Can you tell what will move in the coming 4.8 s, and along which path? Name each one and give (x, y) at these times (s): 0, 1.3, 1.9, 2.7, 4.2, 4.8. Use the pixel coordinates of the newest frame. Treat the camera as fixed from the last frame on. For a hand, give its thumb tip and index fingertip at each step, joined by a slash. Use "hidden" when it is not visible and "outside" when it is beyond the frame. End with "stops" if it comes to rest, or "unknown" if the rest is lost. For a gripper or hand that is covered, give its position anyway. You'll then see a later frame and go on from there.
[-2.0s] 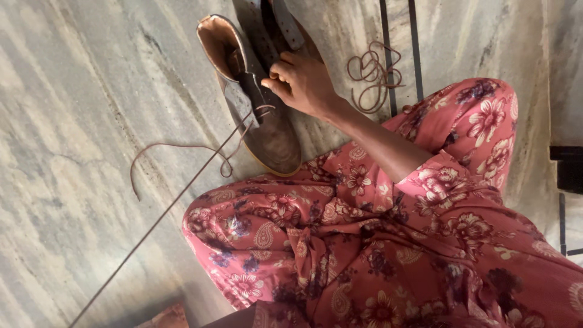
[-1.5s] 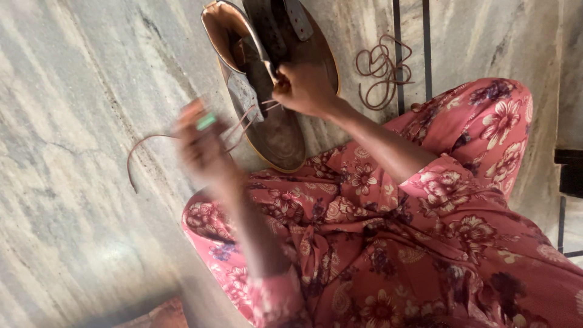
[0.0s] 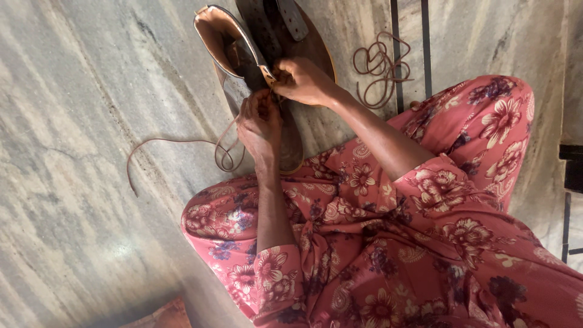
brown and grey ankle boot: (251, 87) (248, 86) (248, 87) (249, 86) (249, 90) (265, 109)
brown shoelace: (223, 146) (222, 145) (222, 146) (222, 146) (223, 148) (281, 90)
left hand: (270, 104)/(265, 92) (270, 103)/(264, 91) (271, 104)/(265, 91) (271, 105)/(266, 93) (268, 104)/(268, 95) (249, 118)/(253, 110)
right hand: (276, 89)/(275, 78) (276, 90)/(275, 82) (276, 91)/(274, 83) (277, 91)/(273, 83) (282, 99)/(280, 96) outside

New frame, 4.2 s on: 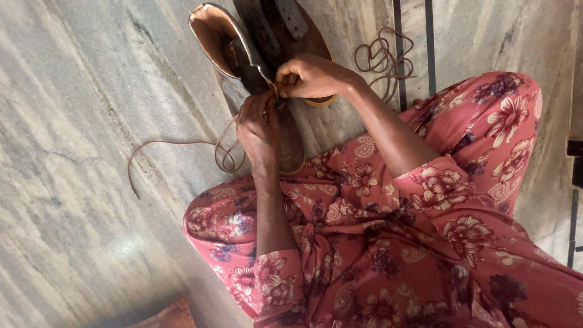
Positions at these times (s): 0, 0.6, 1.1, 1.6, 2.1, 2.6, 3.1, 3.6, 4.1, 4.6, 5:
brown and grey ankle boot: (248, 87) (264, 106) (256, 107) (248, 122) (236, 119) (236, 119) (236, 119) (236, 119) (236, 119) (253, 96) (255, 96)
brown shoelace: (222, 146) (281, 87) (281, 67) (278, 94) (278, 87) (273, 88) (266, 103) (272, 117) (276, 97) (280, 91) (280, 92)
left hand: (268, 101)/(268, 92) (249, 115)/(252, 107) (249, 113)/(244, 103) (255, 100)/(248, 94) (250, 117)/(242, 112) (235, 100)/(245, 103) (254, 150)/(261, 140) (100, 244)/(85, 238) (232, 148)/(247, 143) (256, 116)/(255, 105) (246, 117)/(245, 102)
right hand: (282, 96)/(280, 93) outside outside (509, 34)/(511, 9) (338, 99)/(335, 88) (337, 96)/(333, 88) (281, 148)/(272, 147) (303, 113)/(303, 119) (303, 116)/(296, 109) stops

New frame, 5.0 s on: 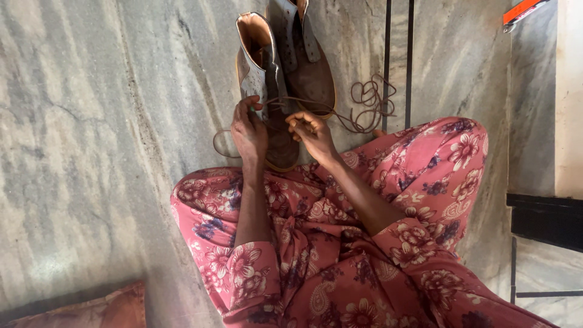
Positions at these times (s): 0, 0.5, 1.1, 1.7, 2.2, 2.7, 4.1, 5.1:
brown and grey ankle boot: (265, 91) (265, 92) (266, 90) (267, 85) (258, 85) (262, 85) (251, 87) (261, 91)
brown shoelace: (281, 101) (279, 102) (281, 102) (280, 98) (263, 101) (263, 108) (251, 100) (271, 103)
left hand: (249, 111)/(254, 96) (256, 108)/(254, 103) (290, 119)/(295, 118) (259, 103)/(257, 100) (247, 99)/(244, 93) (251, 101)/(251, 93) (67, 156)/(72, 151) (251, 101)/(250, 88)
right hand: (293, 123)/(288, 121) (291, 125)/(288, 122) (304, 112)/(300, 108) (457, 4)/outside (270, 97)/(268, 92) (269, 97)/(265, 94) (274, 101)/(267, 82) (269, 96)/(281, 84)

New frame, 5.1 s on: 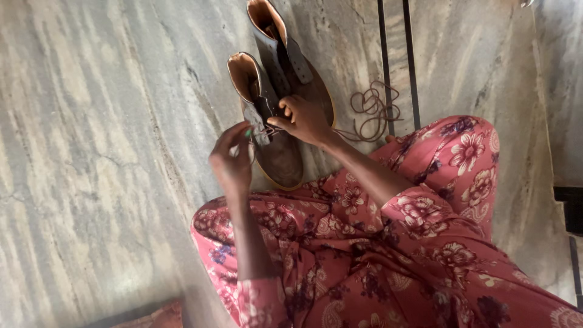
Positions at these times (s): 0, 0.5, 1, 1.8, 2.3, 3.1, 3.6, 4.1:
brown and grey ankle boot: (264, 118) (260, 112) (257, 111) (256, 110) (266, 114) (257, 107) (264, 111) (267, 116)
brown shoelace: (267, 130) (278, 124) (278, 122) (277, 121) (284, 110) (281, 103) (285, 104) (275, 151)
left hand: (248, 132)/(245, 121) (271, 125)/(272, 116) (266, 125)/(263, 107) (262, 112)/(262, 96) (253, 123)/(255, 116) (263, 128)/(255, 114) (264, 126)/(262, 123) (262, 125)/(257, 123)
right hand: (271, 121)/(282, 108) (284, 118)/(283, 114) (292, 119)/(284, 112) (284, 118)/(281, 112) (467, 9)/(462, 4) (530, 10)/(518, 18) (550, 20)/(540, 19) (420, 61)/(419, 54)

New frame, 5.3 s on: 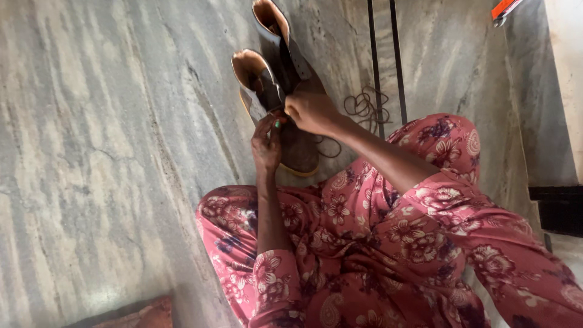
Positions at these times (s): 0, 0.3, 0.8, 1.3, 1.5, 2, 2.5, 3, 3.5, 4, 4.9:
brown and grey ankle boot: (271, 108) (271, 110) (268, 116) (256, 113) (259, 113) (262, 117) stops
brown shoelace: (279, 114) (279, 125) (277, 126) (270, 111) (273, 118) (277, 121) (282, 124) (282, 130) (280, 146) (284, 149) (265, 112)
left hand: (277, 122)/(281, 118) (292, 141)/(288, 133) (274, 128)/(274, 130) (273, 128)/(277, 120) (292, 164)/(297, 156) (263, 128)/(268, 122) (283, 160)/(287, 148) (269, 132)/(271, 127) (271, 123)/(275, 116) (273, 122)/(274, 114) (258, 131)/(255, 113)
right hand: (287, 111)/(290, 111) (280, 127)/(283, 124) (282, 149)/(280, 147) (280, 111)/(284, 128) (272, 127)/(273, 132) (296, 172)/(295, 170) (293, 123)/(300, 126) (295, 119)/(292, 104) (283, 124)/(272, 109) (274, 124)/(268, 118) (275, 110)/(272, 112)

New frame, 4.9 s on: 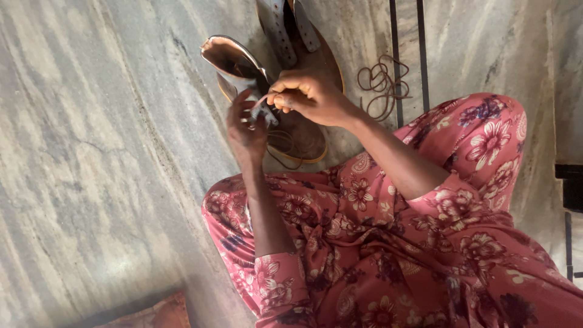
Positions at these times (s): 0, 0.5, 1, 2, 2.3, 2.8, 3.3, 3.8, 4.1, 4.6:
brown shoelace: (264, 102) (258, 121) (257, 121) (254, 122) (253, 123) (256, 122) stops
left hand: (257, 115)/(251, 94) (275, 107)/(277, 98) (276, 104)/(278, 93) (273, 108)/(269, 95) stops
right hand: (278, 100)/(273, 102) (287, 92)/(266, 74) (285, 104)/(285, 106) (283, 106)/(286, 106) (282, 104)/(280, 97) (288, 113)/(287, 107) (292, 116)/(284, 107) stops

